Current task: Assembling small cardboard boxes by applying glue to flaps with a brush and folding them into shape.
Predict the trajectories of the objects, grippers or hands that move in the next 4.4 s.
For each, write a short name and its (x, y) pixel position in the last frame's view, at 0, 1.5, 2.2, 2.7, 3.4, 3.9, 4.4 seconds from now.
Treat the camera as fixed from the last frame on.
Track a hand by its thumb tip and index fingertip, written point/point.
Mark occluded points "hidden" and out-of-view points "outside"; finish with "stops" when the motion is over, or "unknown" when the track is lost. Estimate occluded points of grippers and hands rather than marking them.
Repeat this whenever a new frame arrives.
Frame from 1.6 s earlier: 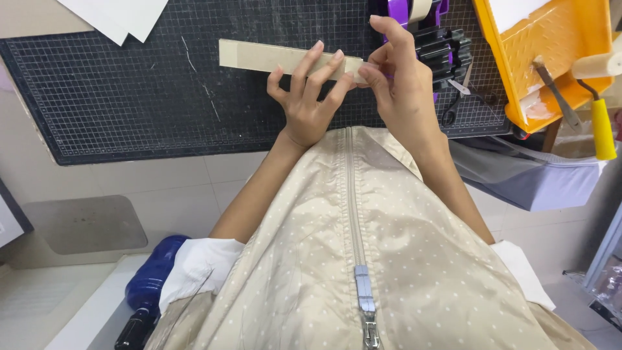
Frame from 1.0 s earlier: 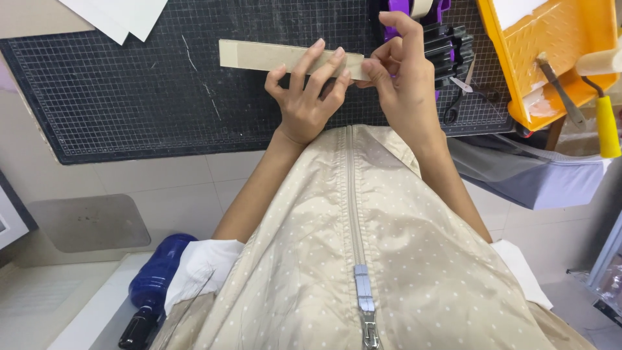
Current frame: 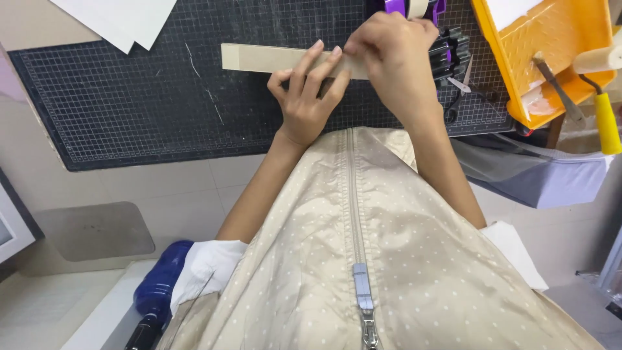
shallow square cardboard box: (292, 61) (320, 69) (317, 66) outside outside outside outside
white and tan cardboard box blank with flaps: (119, 17) (119, 17) (119, 17) (119, 17) outside outside (209, 68)
left hand: (337, 59)/(345, 71) (366, 69)/(362, 76) (363, 67)/(361, 71) (211, 20)/outside (158, 28)/(97, 32) (118, 25)/(116, 25) (119, 18)/(54, 7)
right hand: (354, 43)/(348, 54) (373, 64)/(364, 85) (362, 63)/(357, 76) outside outside outside outside

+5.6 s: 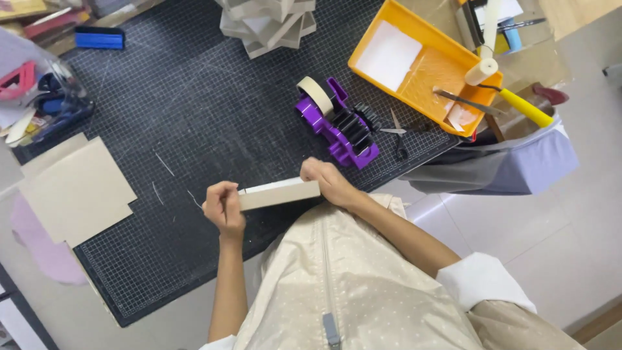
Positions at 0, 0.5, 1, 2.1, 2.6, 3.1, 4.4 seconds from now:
wooden-handled glue brush: (468, 103) (471, 106) (468, 93) (476, 97) (381, 175) (374, 178) (377, 166)
left hand: (230, 188)/(236, 186) (302, 185)/(296, 167) (303, 188)/(299, 195) (295, 198)/(301, 202) (295, 198)/(306, 203) stops
right hand: (305, 167)/(305, 183) (485, 112)/(494, 106) (487, 96)/(493, 85) (473, 96)/(477, 107) (370, 181)/(369, 178) (360, 183)/(361, 185) (365, 172)/(365, 174)

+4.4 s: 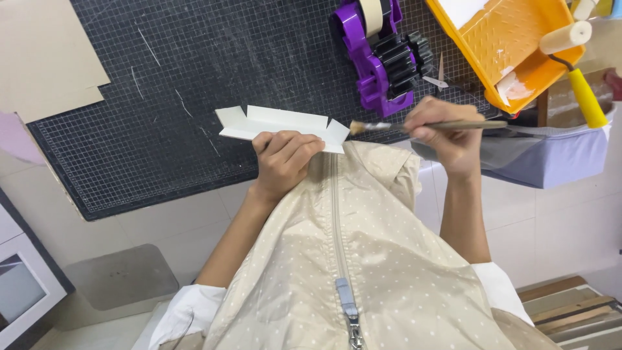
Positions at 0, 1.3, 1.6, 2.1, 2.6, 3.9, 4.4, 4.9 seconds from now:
white and tan cardboard box blank with flaps: (283, 126) (273, 128) (272, 127) (276, 124) (287, 124) (287, 121) (290, 119) (305, 123)
wooden-handled glue brush: (428, 125) (231, 69) (225, 62) (525, 15) (545, 101) stops
small piece of masking tape: hidden hidden hidden hidden hidden (387, 57) (335, 73) (342, 79)
left hand: (315, 139)/(322, 147) (307, 139)/(314, 145) (306, 137)/(314, 145) (313, 139)/(318, 143) (332, 138)/(329, 137) (333, 133)/(330, 129) (338, 116)/(333, 123) (347, 114)/(355, 107)
right hand: (407, 128)/(405, 131) (234, 86)/(233, 86) (227, 77)/(228, 75) (521, 11)/(524, 7) (468, 81)/(449, 52) (382, 57)/(396, 72) (348, 89)/(341, 73) (350, 92)/(344, 85)

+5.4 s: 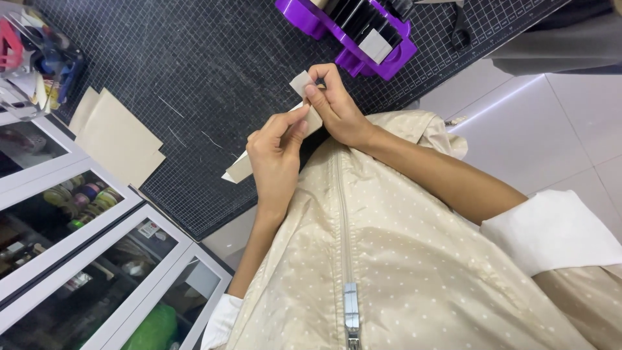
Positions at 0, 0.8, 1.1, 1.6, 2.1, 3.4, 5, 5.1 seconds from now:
wooden-handled glue brush: outside outside outside (534, 4) (463, 21) (391, 138) hidden hidden
small piece of masking tape: (301, 83) hidden hidden hidden hidden (372, 122) hidden (454, 35)
left hand: (304, 121)/(310, 110) (299, 128)/(309, 120) (298, 129)/(307, 118) (299, 131)/(309, 121) (304, 129)/(300, 118) (307, 130)/(304, 125) (308, 138)/(306, 130) (305, 138)/(303, 130)
right hand: (308, 89)/(309, 84) outside outside outside (572, 55)/(616, 10) (370, 138)/(371, 114) unknown

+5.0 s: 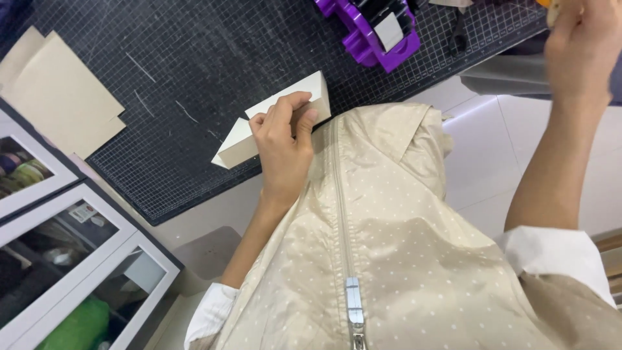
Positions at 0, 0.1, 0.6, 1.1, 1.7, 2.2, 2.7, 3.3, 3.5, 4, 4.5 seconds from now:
white and tan cardboard box blank with flaps: (273, 119) (270, 119) (258, 125) (256, 128) (255, 129) (251, 131) (259, 127) (263, 126) stops
small piece of masking tape: hidden (472, 22) (327, 111) (318, 114) (315, 115) (317, 113) (320, 104) hidden hidden hidden hidden
left hand: (313, 108)/(311, 100) (311, 108)/(309, 99) (300, 115)/(312, 108) (293, 128)/(313, 108) (295, 128)/(311, 111) (307, 108)/(307, 117) (318, 102)/(294, 92) (306, 102)/(305, 87) (310, 102)/(314, 86) (313, 107)/(318, 90) (310, 100)/(313, 87)

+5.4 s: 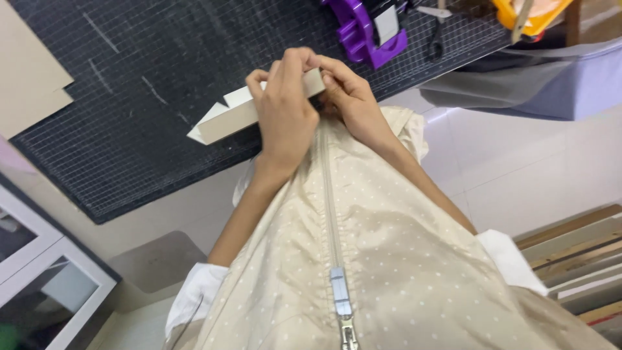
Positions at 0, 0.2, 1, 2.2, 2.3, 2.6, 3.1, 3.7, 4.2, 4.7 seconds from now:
white and tan cardboard box blank with flaps: (258, 105) (252, 104) (201, 64) (213, 73) (220, 70) (223, 64) (234, 58) (233, 62) (232, 63) (226, 59)
wooden-handled glue brush: (522, 19) (522, 19) outside (521, 6) (349, 43) (321, 40) (332, 42) (333, 49) (334, 54) (378, 70)
left hand: (305, 83)/(317, 68) (298, 98)/(301, 80) (228, 88)/(218, 80) (273, 80)/(273, 63) (276, 74)/(281, 61) (283, 72)/(286, 55) (284, 67)/(287, 52) (283, 65)/(287, 54) (288, 71)/(286, 61) (292, 60)/(279, 48)
right hand: (329, 74)/(316, 58) (463, 26)/(468, 44) outside outside (344, 75)/(351, 63) (299, 76)/(315, 58) (296, 75)/(316, 63) (296, 76)/(315, 64) (294, 80)/(315, 64) (398, 51)/(353, 55)

